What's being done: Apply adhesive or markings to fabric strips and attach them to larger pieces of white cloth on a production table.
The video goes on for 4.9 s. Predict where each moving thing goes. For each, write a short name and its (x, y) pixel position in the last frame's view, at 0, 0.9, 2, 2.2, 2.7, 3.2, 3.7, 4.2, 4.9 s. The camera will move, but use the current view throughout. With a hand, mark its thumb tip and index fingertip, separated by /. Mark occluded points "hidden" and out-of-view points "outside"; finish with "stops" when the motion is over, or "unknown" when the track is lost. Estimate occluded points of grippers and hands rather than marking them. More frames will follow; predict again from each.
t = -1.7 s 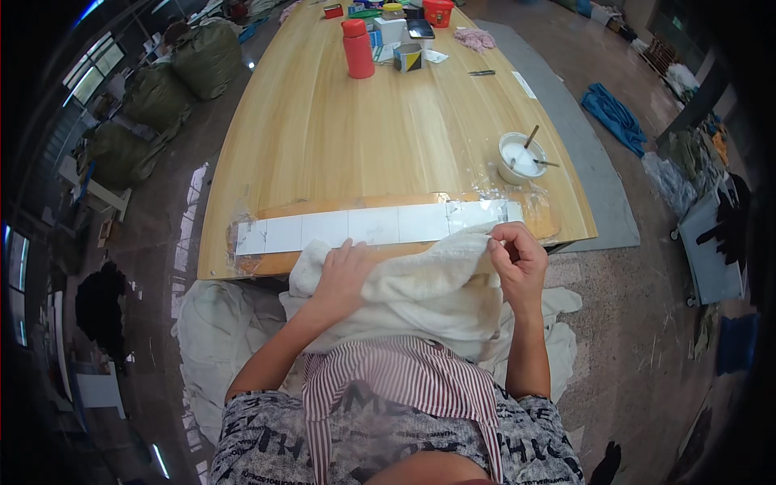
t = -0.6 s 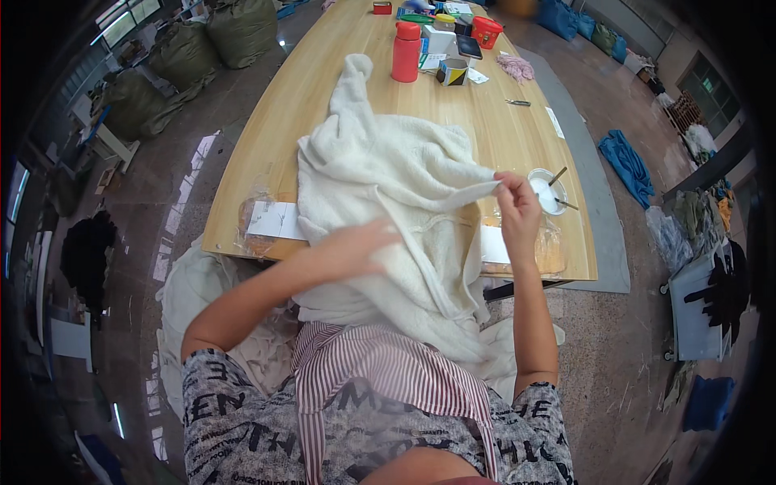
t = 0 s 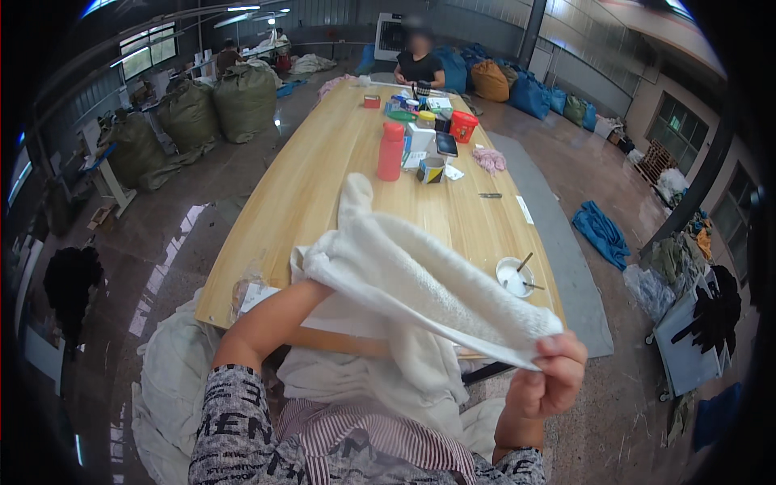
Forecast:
white fleece garment: (406, 285) (378, 229) (379, 232) (379, 229) (372, 239) (382, 234) (378, 234) (379, 237) (356, 260)
left hand: (375, 270)/(380, 246) (340, 240)/(314, 210) (343, 239)/(318, 206) (341, 242)/(320, 212) (329, 261)/(319, 232) (328, 248)/(326, 245) (314, 267)/(316, 253) (300, 253)/(301, 253) (262, 298)/(263, 294)
right hand: (521, 367)/(526, 362) (454, 317)/(455, 312) (459, 312)/(459, 307) (458, 311)/(458, 305) (451, 314)/(452, 308) (455, 308)/(455, 303) (456, 309)/(457, 304) (458, 308)/(459, 303) (457, 333)/(457, 328)

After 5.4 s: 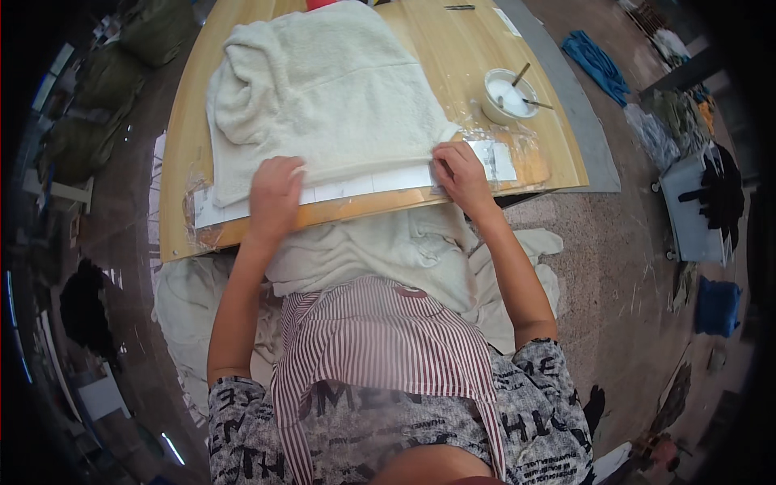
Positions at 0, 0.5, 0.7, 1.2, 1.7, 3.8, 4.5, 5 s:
thin glue brush: (501, 102) (501, 102) (501, 102) (501, 102) (520, 82) (335, 172) (329, 136) (522, 114)
left hand: (295, 173)/(297, 160) (393, 178)/(396, 160) (411, 195)/(416, 165) (413, 208)/(426, 169) (415, 196)/(428, 172) (433, 185)/(434, 164) (425, 195)/(425, 169) (200, 115)/(195, 113)
right hand: (440, 164)/(439, 156) (431, 169)/(433, 164) (429, 172)/(431, 168) (490, 131)/(501, 120) (524, 77)/(524, 79) (339, 164)/(341, 162) (355, 133)/(352, 127) (514, 111)/(520, 104)

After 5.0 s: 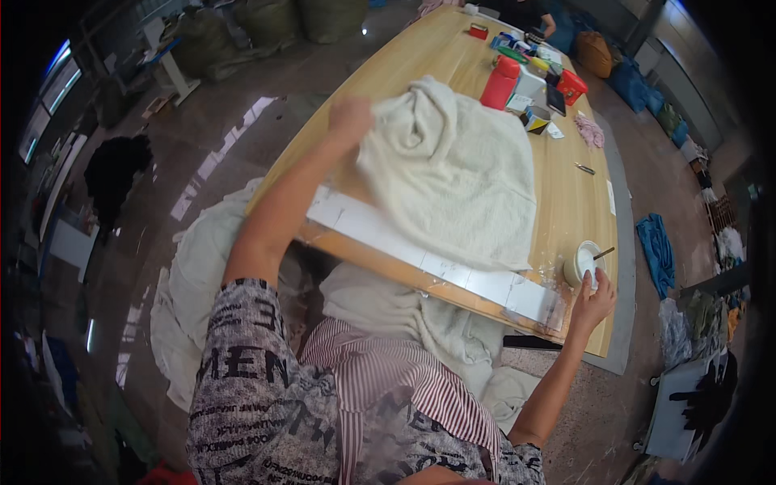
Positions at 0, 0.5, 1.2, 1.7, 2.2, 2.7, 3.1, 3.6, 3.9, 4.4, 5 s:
white fleece garment: (449, 176) (237, 263) stops
white fleece garment: (406, 313) (406, 313) (392, 314) (448, 313) (441, 364) (402, 326) (415, 322) (420, 324) (416, 320) (421, 292) (427, 295)
left hand: (358, 117)/(353, 112) (262, 375)/(263, 376) (330, 281)/(332, 268) (343, 299)/(346, 286) (388, 297)/(411, 287) (276, 228)/(366, 165) (319, 290)/(329, 270) (372, 306)/(388, 297) (390, 302)/(394, 297) (333, 212)/(335, 211) (336, 207)/(331, 206)
right hand: (589, 277)/(596, 274) (444, 322)/(445, 304) (423, 363)/(435, 358) (539, 306)/(520, 297) (535, 429)/(522, 414) (466, 359)/(461, 328) (451, 369)/(449, 351) (447, 368)/(450, 349) (444, 345)/(452, 318) (537, 306)/(532, 299) (533, 301)/(531, 296)

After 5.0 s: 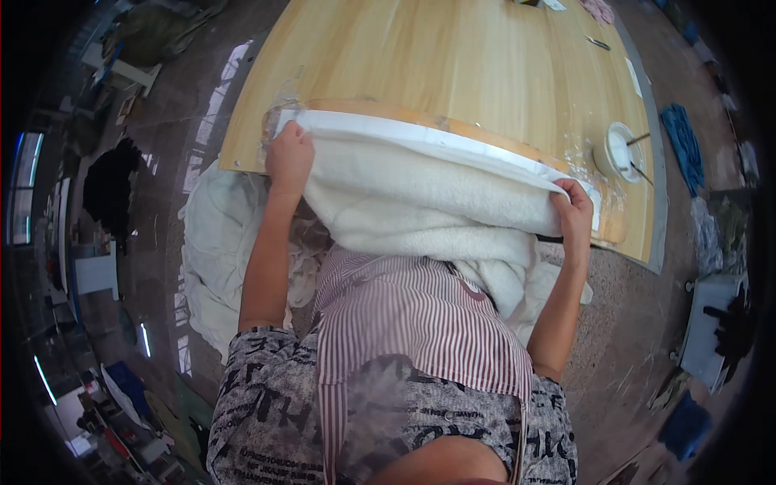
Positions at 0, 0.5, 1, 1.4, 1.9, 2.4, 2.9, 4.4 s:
white fleece garment: (430, 200) (426, 212) (414, 207) (416, 207) (424, 207) (434, 194) (447, 193) (430, 194)
thin glue brush: (624, 169) (624, 169) (624, 169) (624, 169) (624, 169) (624, 169) (624, 169) (554, 174)
left hand: (302, 133)/(298, 133) (492, 192)/(503, 201) (485, 224)/(487, 226) (488, 221)/(486, 229) (494, 222)/(493, 227) (496, 217)/(508, 189) (495, 220)/(522, 186) (499, 210)/(530, 190)
right hand: (553, 194)/(551, 188) (541, 239)/(543, 225) (506, 196)/(502, 211) (508, 200)/(507, 207) (506, 227)/(515, 214) (527, 174)/(526, 169) (580, 178)/(594, 179) (567, 174)/(557, 172)

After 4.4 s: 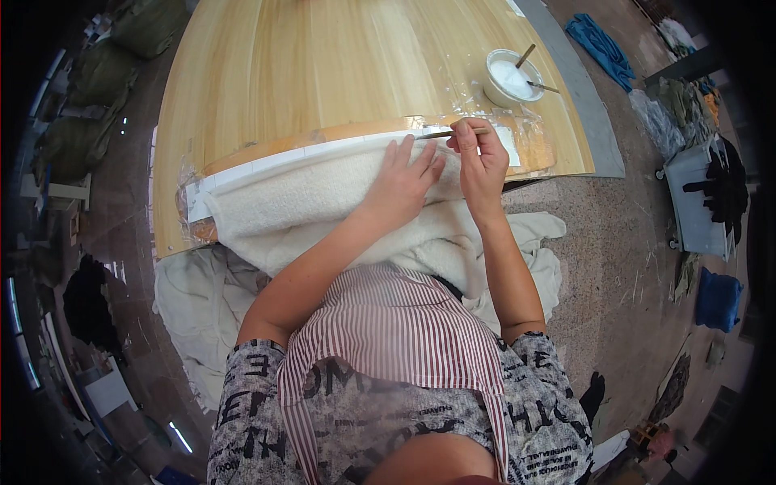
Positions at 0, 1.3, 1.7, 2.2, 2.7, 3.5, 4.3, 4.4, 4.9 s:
white fleece garment: (346, 204) (325, 204) (331, 205) (341, 212) (343, 226) (473, 340) (366, 218) (382, 211) (366, 217)
thin glue brush: (446, 133) (275, 163) (404, 58) (507, 73) stops
left hand: (419, 190)/(439, 158) (446, 183)/(453, 156) (437, 181)/(449, 152) (422, 208)/(430, 169) (218, 246)/(220, 230) (418, 218)/(417, 206) (346, 184)/(354, 160) (357, 181)/(370, 159) (235, 220)/(266, 196)
right hand: (459, 126)/(451, 129) (274, 161)/(275, 157) (425, 79)/(421, 63) (464, 162)/(476, 141) (496, 178)/(499, 177) (591, 467)/(584, 456) (487, 230)/(495, 225) (472, 235)/(481, 229) (493, 250)/(490, 241)

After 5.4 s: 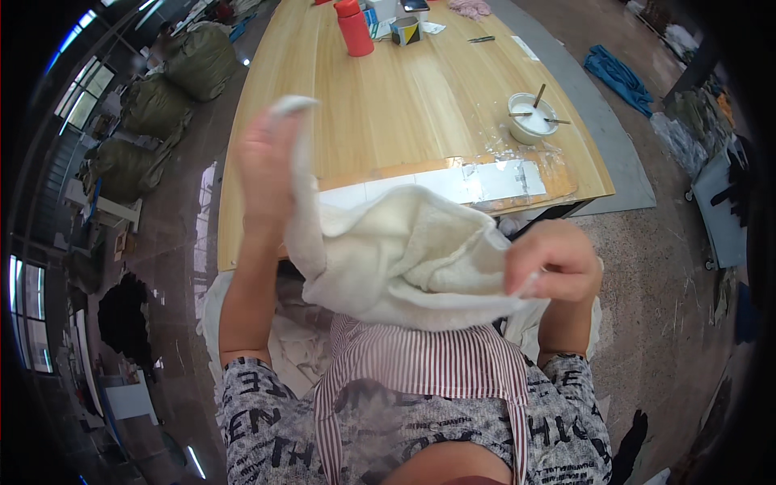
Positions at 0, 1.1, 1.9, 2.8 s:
white fleece garment: (394, 255) (378, 218) (461, 236) (489, 229)
left hand: (295, 115)/(307, 114) (294, 188)/(276, 179) (418, 228)/(422, 216) (423, 231)/(427, 222)
right hand: (524, 286)/(508, 277) (441, 47)/(429, 24) (541, 155)/(546, 145) (559, 181)/(562, 167)

